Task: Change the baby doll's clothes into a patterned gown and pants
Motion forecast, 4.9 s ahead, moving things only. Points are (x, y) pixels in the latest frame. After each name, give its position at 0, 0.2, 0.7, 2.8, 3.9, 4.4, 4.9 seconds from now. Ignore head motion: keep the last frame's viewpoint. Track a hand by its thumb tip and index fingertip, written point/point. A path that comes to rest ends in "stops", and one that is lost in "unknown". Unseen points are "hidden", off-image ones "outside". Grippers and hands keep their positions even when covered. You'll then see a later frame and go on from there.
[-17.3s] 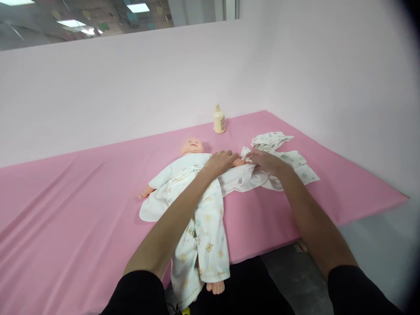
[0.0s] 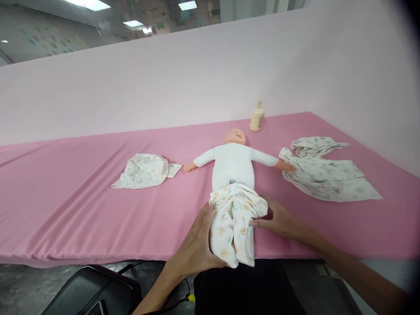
white baby pants with yellow print: (234, 220) (234, 222) (236, 227) (238, 227) (242, 232) (244, 241) (245, 247)
left hand: (230, 266)/(212, 200) (227, 263)/(208, 201) (221, 258)/(216, 210) unknown
right hand: (251, 222)/(249, 202) (252, 219)/(249, 206) (254, 216)/(254, 215) (256, 218)/(248, 212) (259, 230)/(249, 221) (266, 228)/(256, 218) (271, 246)/(263, 226)

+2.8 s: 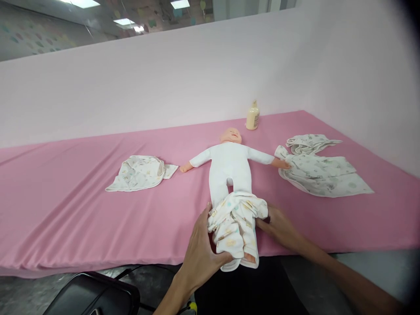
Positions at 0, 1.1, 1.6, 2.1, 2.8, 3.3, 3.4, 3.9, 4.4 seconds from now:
white baby pants with yellow print: (236, 227) (240, 231) (243, 240) (244, 246) (241, 251) (241, 249) (241, 248) (243, 257) (244, 265)
right hand: (253, 216)/(246, 210) (257, 229)/(247, 220) (264, 226)/(254, 216) (269, 244)/(261, 224) (269, 259)/(266, 241) (250, 270)/(264, 229) (248, 262)/(261, 231) (249, 262)/(251, 247) (247, 265)/(246, 244)

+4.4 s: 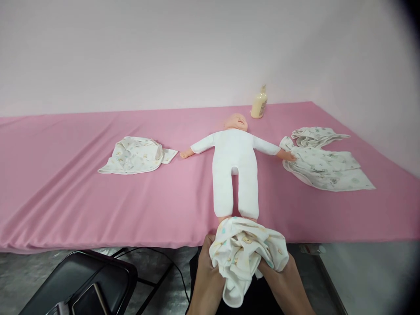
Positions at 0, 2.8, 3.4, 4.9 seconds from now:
white baby pants with yellow print: (245, 252) (281, 211) (295, 231) outside
left hand: (242, 254)/(229, 243) (243, 171)/(247, 149) (322, 161)/(317, 126) unknown
right hand: (249, 252)/(247, 232) (341, 191)/(350, 190) (300, 198)/(333, 141) outside

